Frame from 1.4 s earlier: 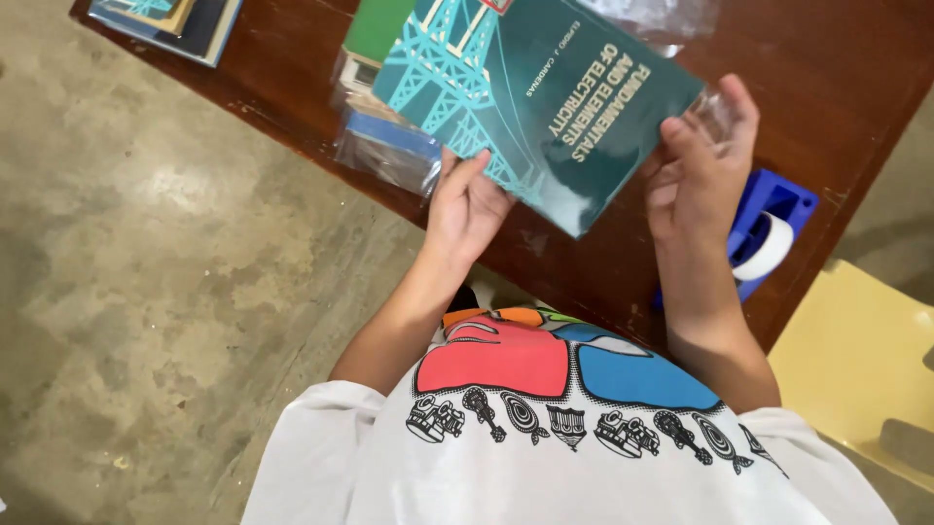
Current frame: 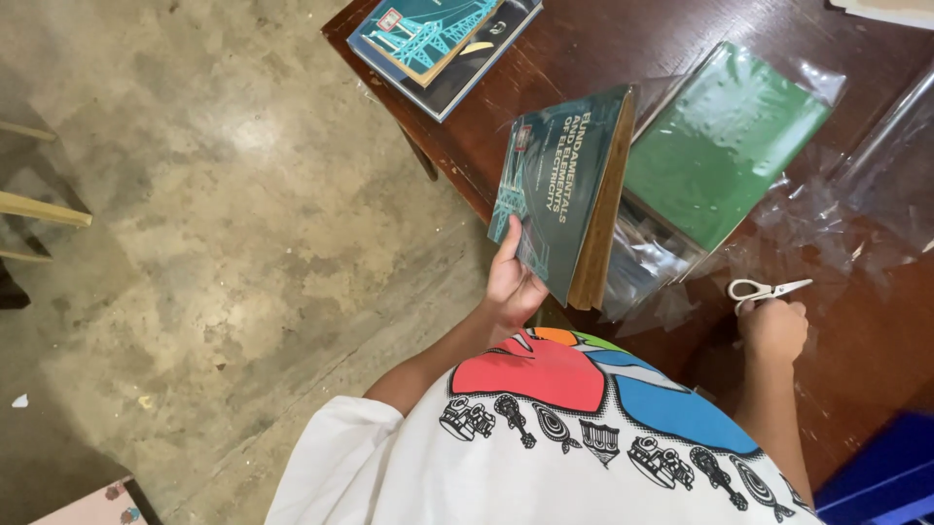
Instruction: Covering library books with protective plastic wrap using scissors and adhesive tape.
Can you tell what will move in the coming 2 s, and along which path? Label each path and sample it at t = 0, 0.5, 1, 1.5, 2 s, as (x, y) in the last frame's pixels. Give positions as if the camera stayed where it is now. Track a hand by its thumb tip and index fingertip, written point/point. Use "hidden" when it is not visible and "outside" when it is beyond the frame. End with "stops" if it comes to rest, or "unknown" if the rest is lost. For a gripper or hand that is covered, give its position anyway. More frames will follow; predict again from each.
teal electricity textbook: (566, 194) (568, 192) (596, 180) (610, 237) (570, 228)
white-handled scissors: (765, 290) (735, 299) (787, 267) (694, 230) (652, 250)
left hand: (514, 218)/(553, 210) (519, 218)/(559, 211) (532, 213)/(572, 212) (559, 254)/(574, 271) (521, 227)/(466, 226)
right hand: (749, 302)/(761, 310) (739, 315)/(762, 308) (798, 254)/(773, 248) (627, 225)/(683, 209) (606, 250)/(648, 228)

